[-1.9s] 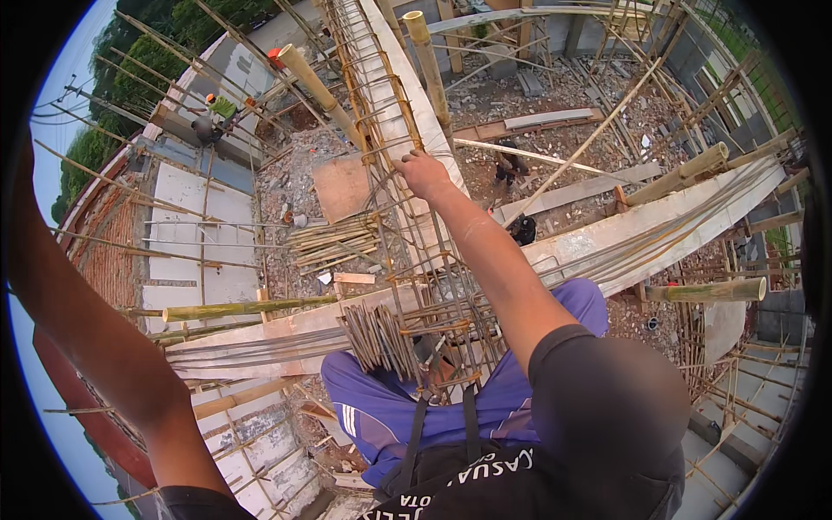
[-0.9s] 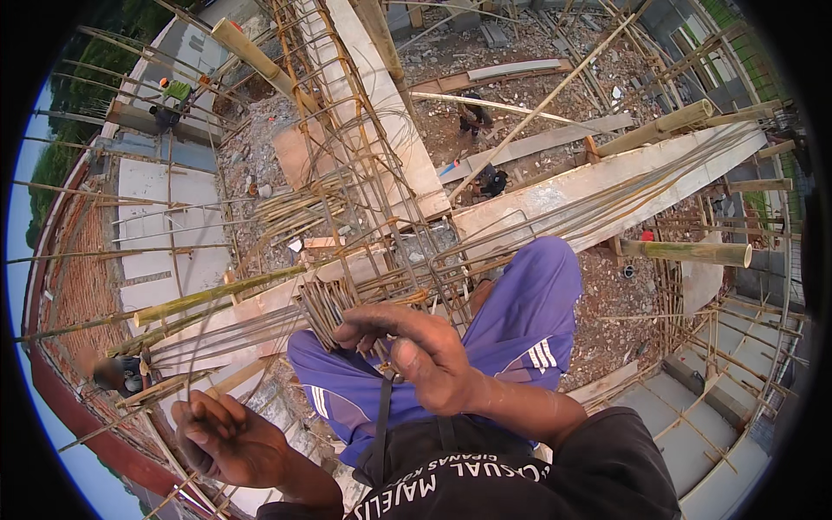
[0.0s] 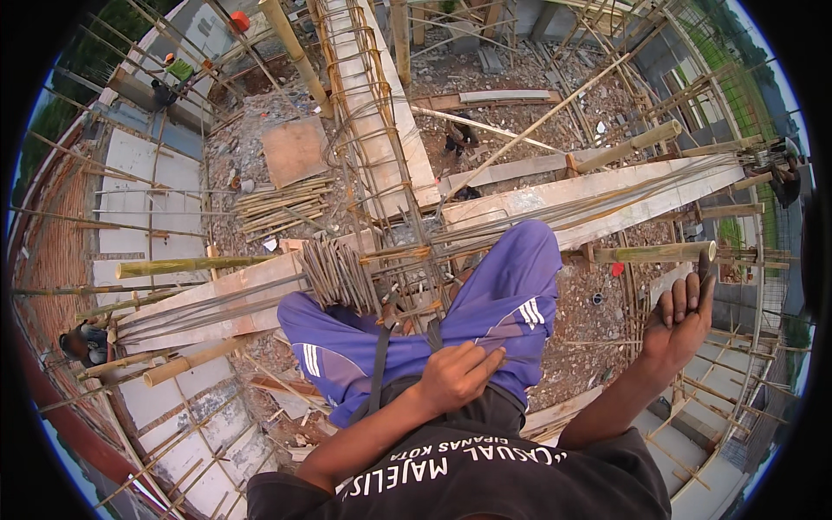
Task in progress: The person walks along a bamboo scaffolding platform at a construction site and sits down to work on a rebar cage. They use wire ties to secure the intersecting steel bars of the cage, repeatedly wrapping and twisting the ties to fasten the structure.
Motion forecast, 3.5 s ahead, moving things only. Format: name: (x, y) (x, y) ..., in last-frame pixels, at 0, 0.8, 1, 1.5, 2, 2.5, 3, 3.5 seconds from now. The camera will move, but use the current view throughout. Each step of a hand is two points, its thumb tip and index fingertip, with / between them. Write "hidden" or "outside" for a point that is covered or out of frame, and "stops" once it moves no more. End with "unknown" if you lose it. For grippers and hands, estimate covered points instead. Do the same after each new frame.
bundle of thin tie wire: (598, 343) (625, 318) (615, 307) (556, 290) (505, 283) (475, 268) (526, 279) (707, 344)
left hand: (493, 363)/(502, 351) (524, 336)/(525, 321) (495, 332)/(500, 317) (432, 320)/(421, 306) (370, 304)/(359, 305) (348, 305)/(322, 308) (358, 252)/(341, 257) (503, 277)/(507, 235)
right hand: (714, 279)/(704, 250) (780, 326)/(776, 311) (797, 315)/(793, 288) (775, 284)/(777, 257) (764, 277)/(760, 264) (747, 280)/(744, 267) (774, 320)/(776, 302) unknown

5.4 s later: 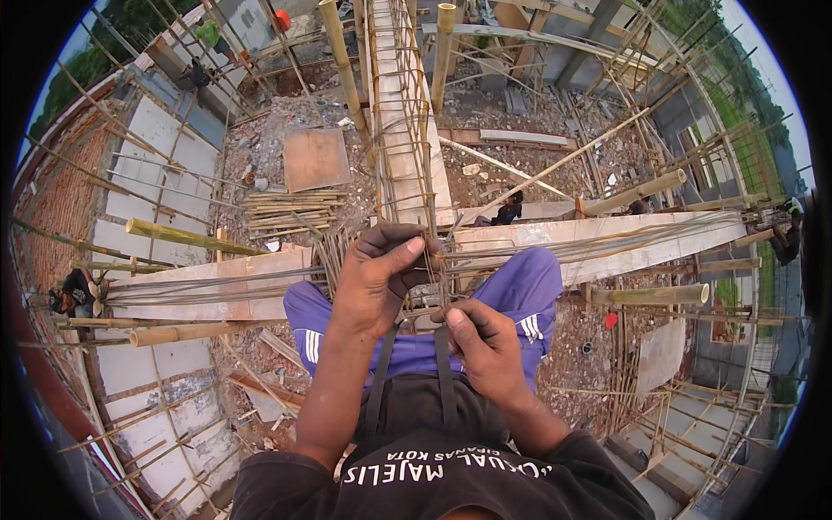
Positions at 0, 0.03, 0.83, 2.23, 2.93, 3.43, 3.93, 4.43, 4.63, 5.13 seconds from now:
bundle of thin tie wire: (433, 273) (433, 273) (431, 269) (361, 254) (470, 251) (485, 250) (442, 226) (356, 185) (363, 232) (416, 261)
left hand: (413, 242)/(414, 227) (413, 243)/(414, 229) (420, 263)/(421, 241) (324, 210)/(335, 202) (434, 239)/(456, 240) (460, 254)/(482, 258) (399, 201)/(440, 182) (305, 171)/(342, 165) (339, 153)/(366, 157) (372, 178)/(400, 190)
right hand: (454, 309)/(434, 317) (453, 310)/(435, 319) (439, 298)/(427, 309) (441, 348)/(437, 336) (506, 279)/(504, 260) (513, 285)/(510, 266) (471, 297)/(463, 289) (453, 311)/(449, 294) (498, 322)/(494, 303) (576, 255)/(581, 232)

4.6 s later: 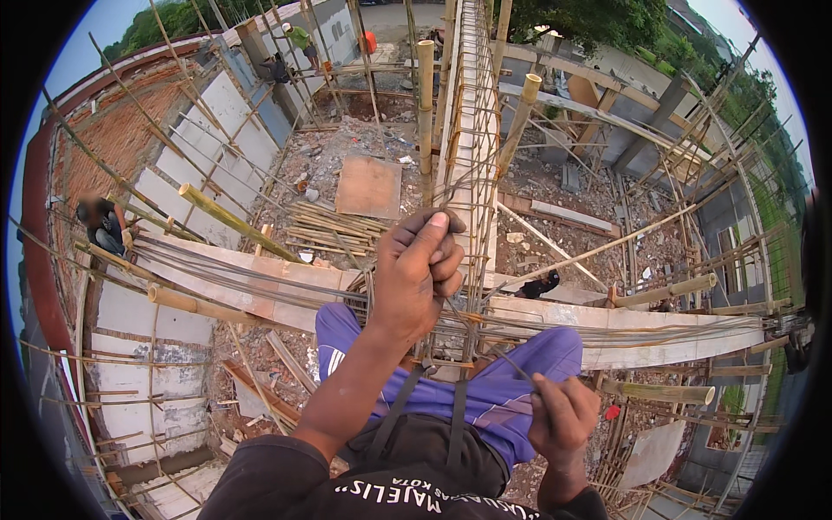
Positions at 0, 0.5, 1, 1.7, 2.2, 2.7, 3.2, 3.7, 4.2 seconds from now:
bundle of thin tie wire: (445, 289) (483, 325) (451, 287) (451, 276) (486, 311) (475, 322) (539, 370) (542, 370) (535, 340)
left hand: (448, 215)/(469, 226) (473, 248)/(493, 264) (437, 193)/(475, 197) (390, 173)/(414, 158) (440, 219)/(459, 236) (431, 214)/(439, 222) (495, 360)/(486, 364) (499, 407)/(484, 393) (512, 346)/(499, 361)
right hand: (530, 393)/(533, 376) (609, 348)/(620, 330) (493, 401)/(488, 380) (562, 376)/(562, 359) (584, 369)/(584, 353) (569, 377)/(569, 367) (619, 380)/(624, 368) (618, 364)/(617, 355) (615, 356)/(613, 347)

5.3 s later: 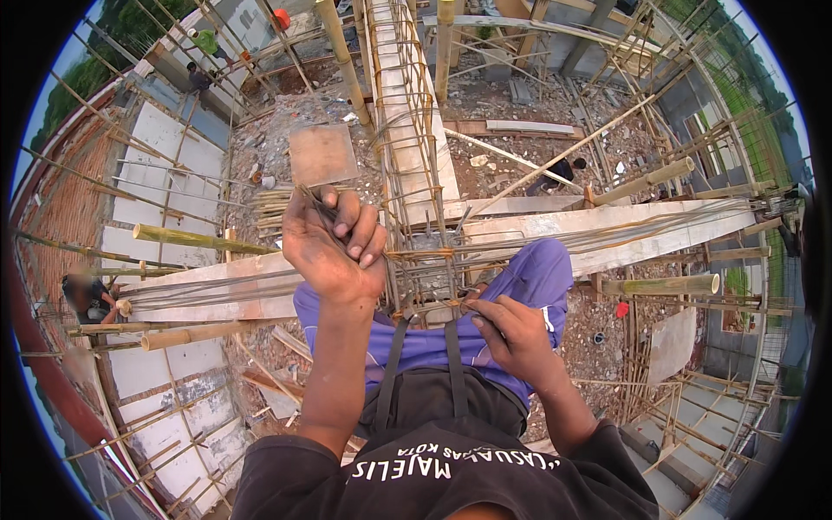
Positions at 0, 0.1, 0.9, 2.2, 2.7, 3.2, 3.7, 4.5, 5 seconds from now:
bundle of thin tie wire: (383, 266) (385, 272) (458, 227) (441, 201) (423, 237) (457, 262) (488, 287) (450, 272) (416, 271)
left hand: (296, 186)/(327, 198) (299, 188)/(328, 199) (358, 200)/(402, 259) (415, 220)/(406, 213) (395, 222)/(384, 219) (413, 277)/(411, 270) (440, 294)/(429, 290) (464, 227)/(474, 236) (383, 189)/(397, 226)
right hand: (474, 327)/(472, 303) (472, 341)/(466, 317) (519, 244)/(527, 228) (493, 220)/(488, 200) (515, 274)/(506, 260) (551, 256)/(547, 235) (558, 234)/(557, 218) (456, 308)/(454, 297) (489, 309)/(486, 291)

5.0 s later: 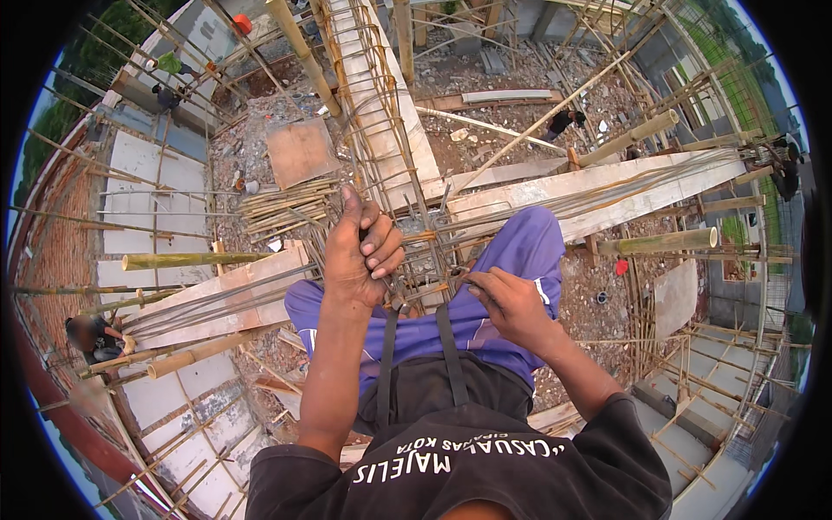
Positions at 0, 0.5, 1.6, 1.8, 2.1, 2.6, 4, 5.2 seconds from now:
bundle of thin tie wire: (390, 266) (374, 274) (413, 217) (367, 234) (401, 249) (452, 270) (386, 294) (417, 278)
left hand: (341, 187)/(362, 224) (338, 171)/(342, 215) (316, 193)/(320, 230) (289, 184)/(302, 227) (391, 225)/(374, 234) (451, 291)/(449, 295) (343, 292)/(344, 295) (386, 279)/(399, 288)
right hand: (475, 295)/(470, 276) (488, 341)/(477, 325) (530, 259)/(533, 239) (494, 255)/(503, 256) (490, 279)/(496, 278) (501, 243)/(502, 233) (489, 301)/(492, 285) (485, 270)/(480, 247)

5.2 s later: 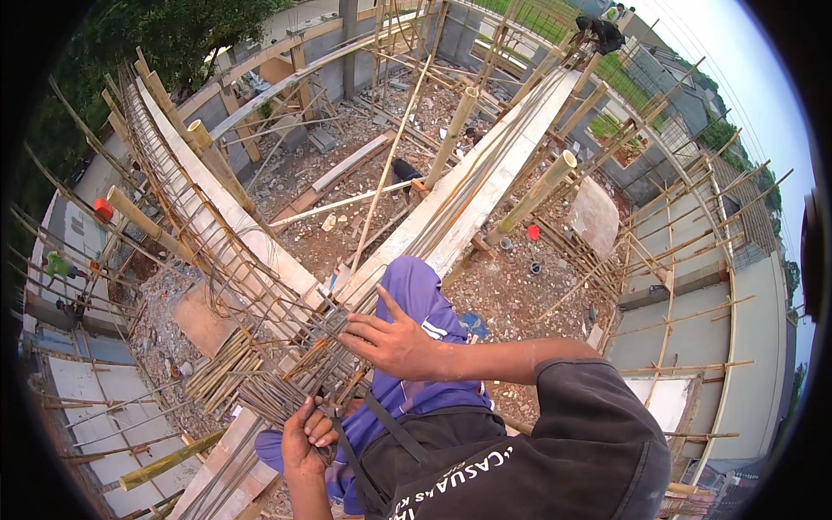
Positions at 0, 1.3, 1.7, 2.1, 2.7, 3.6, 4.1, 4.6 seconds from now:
bundle of thin tie wire: (321, 387) (333, 399) (354, 416) (373, 445) (357, 417) (373, 441) (375, 449) (367, 440)
left hand: (303, 400)/(316, 401) (327, 419)/(330, 418) (347, 422)/(365, 425) (359, 464)/(366, 450) (354, 426)/(365, 434) (361, 464)/(361, 444) (358, 479)/(361, 450) (355, 456)/(353, 442)
right hand: (364, 349)/(348, 335) (382, 370)/(374, 358) (385, 376)/(399, 365) (403, 436)/(430, 427) (389, 402)/(390, 384) (406, 421)/(428, 414) (410, 422)/(427, 410) (412, 406)/(422, 401)

